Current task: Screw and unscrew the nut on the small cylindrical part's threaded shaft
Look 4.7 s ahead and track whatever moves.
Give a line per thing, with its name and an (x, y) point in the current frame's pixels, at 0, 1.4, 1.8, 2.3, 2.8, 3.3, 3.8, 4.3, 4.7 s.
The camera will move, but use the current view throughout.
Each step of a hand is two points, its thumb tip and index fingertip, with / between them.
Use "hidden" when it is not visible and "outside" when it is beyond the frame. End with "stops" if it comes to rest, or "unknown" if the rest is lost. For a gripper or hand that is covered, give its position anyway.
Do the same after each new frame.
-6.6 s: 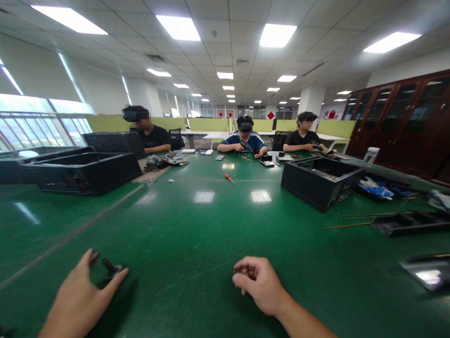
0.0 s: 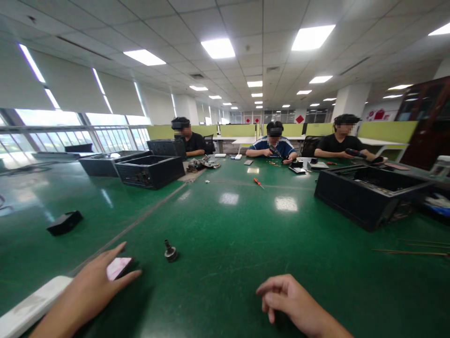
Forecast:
cylindrical metal part with threaded shaft: (171, 253) (257, 278) (257, 278) (253, 272) (253, 271) (248, 259) (207, 251) (200, 261) (200, 261)
small dark metal nut: (169, 248) (267, 284) (268, 283) (271, 278) (273, 277) (285, 267) (275, 274) (265, 281) (237, 248)
smartphone: (115, 269) (134, 259) stops
left hand: (135, 267)/(123, 246) (259, 286)/(265, 272) (259, 286)/(265, 272) (256, 281)/(261, 266) (256, 280)/(260, 265) (251, 268)/(253, 250) (209, 255)/(209, 241) (248, 291)/(254, 265) (245, 259)/(247, 249)
right hand: (264, 300)/(258, 295) (265, 280)/(261, 284) (267, 286)/(264, 283) (268, 278)/(266, 278) (270, 278)/(269, 277) (285, 253)/(284, 270) (287, 248)/(286, 260) (271, 289)/(265, 285) (279, 279)/(265, 281)

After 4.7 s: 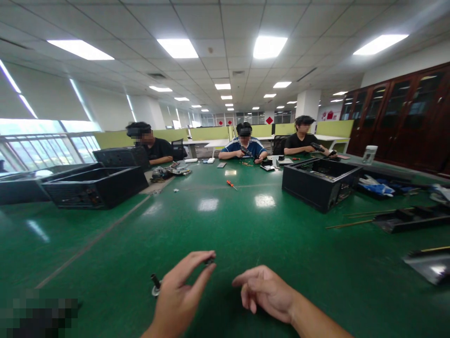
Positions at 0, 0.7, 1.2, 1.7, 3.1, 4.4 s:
cylindrical metal part with threaded shaft: (157, 288) (157, 288) (160, 282) (207, 271) (221, 284) (181, 267)
small dark metal nut: (210, 260) (153, 273) (155, 278) (216, 269) (238, 284) (269, 249)
left hand: (210, 271)/(212, 260) (155, 278)/(154, 270) (163, 289)/(162, 275) (213, 277)/(213, 260) (226, 291)/(232, 278) (188, 270)/(187, 261)
right hand: (246, 282)/(235, 288) (243, 287)/(232, 283) (244, 288)/(232, 283) (246, 273)/(249, 244) (240, 288)/(239, 285) (270, 241)/(273, 263)

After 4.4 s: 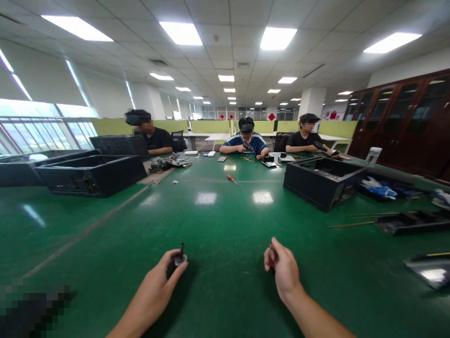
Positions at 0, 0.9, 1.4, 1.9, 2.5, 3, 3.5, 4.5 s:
cylindrical metal part with threaded shaft: (180, 260) (139, 286) (139, 286) (144, 281) (165, 264) (227, 283) (226, 283) (220, 273)
small dark metal nut: (271, 246) (223, 268) (175, 270) (137, 272) (161, 257) (244, 280) (238, 282) (246, 274)
left hand: (187, 263)/(186, 253) (222, 273)/(225, 265) unknown
right hand: (272, 238)/(274, 260) (249, 272)/(236, 287) (245, 272)/(233, 279) (245, 273)/(233, 278) (244, 271)/(237, 259) (244, 294)/(237, 280) (239, 286)/(237, 284) (244, 279)/(242, 275)

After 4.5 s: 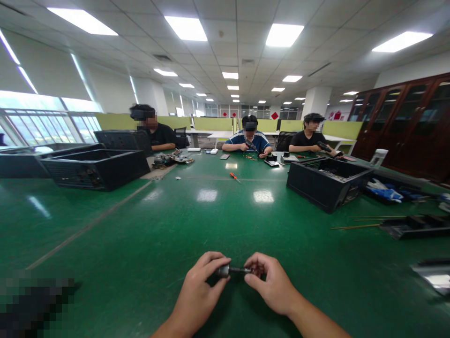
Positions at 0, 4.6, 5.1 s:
right hand: (247, 277)/(244, 273) (256, 243)/(239, 258) (242, 262)/(233, 260)

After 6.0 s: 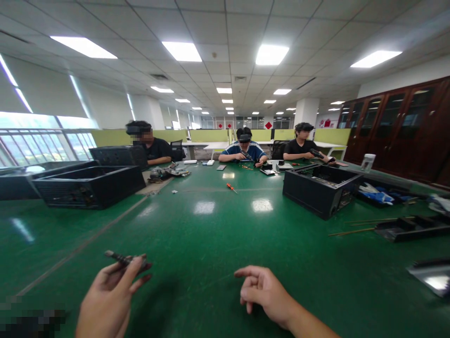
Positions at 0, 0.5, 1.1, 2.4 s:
cylindrical metal part with threaded shaft: (134, 264) (237, 303) (240, 306) (233, 298)
small dark metal nut: (123, 260) (246, 304) (250, 304) (255, 293)
left hand: (147, 255)/(140, 258) (239, 314)/(246, 292) (243, 312)/(246, 303) (237, 305)/(238, 293)
right hand: (239, 294)/(234, 276) (250, 327)/(244, 272) (251, 307)/(250, 313) (253, 295)/(252, 298)

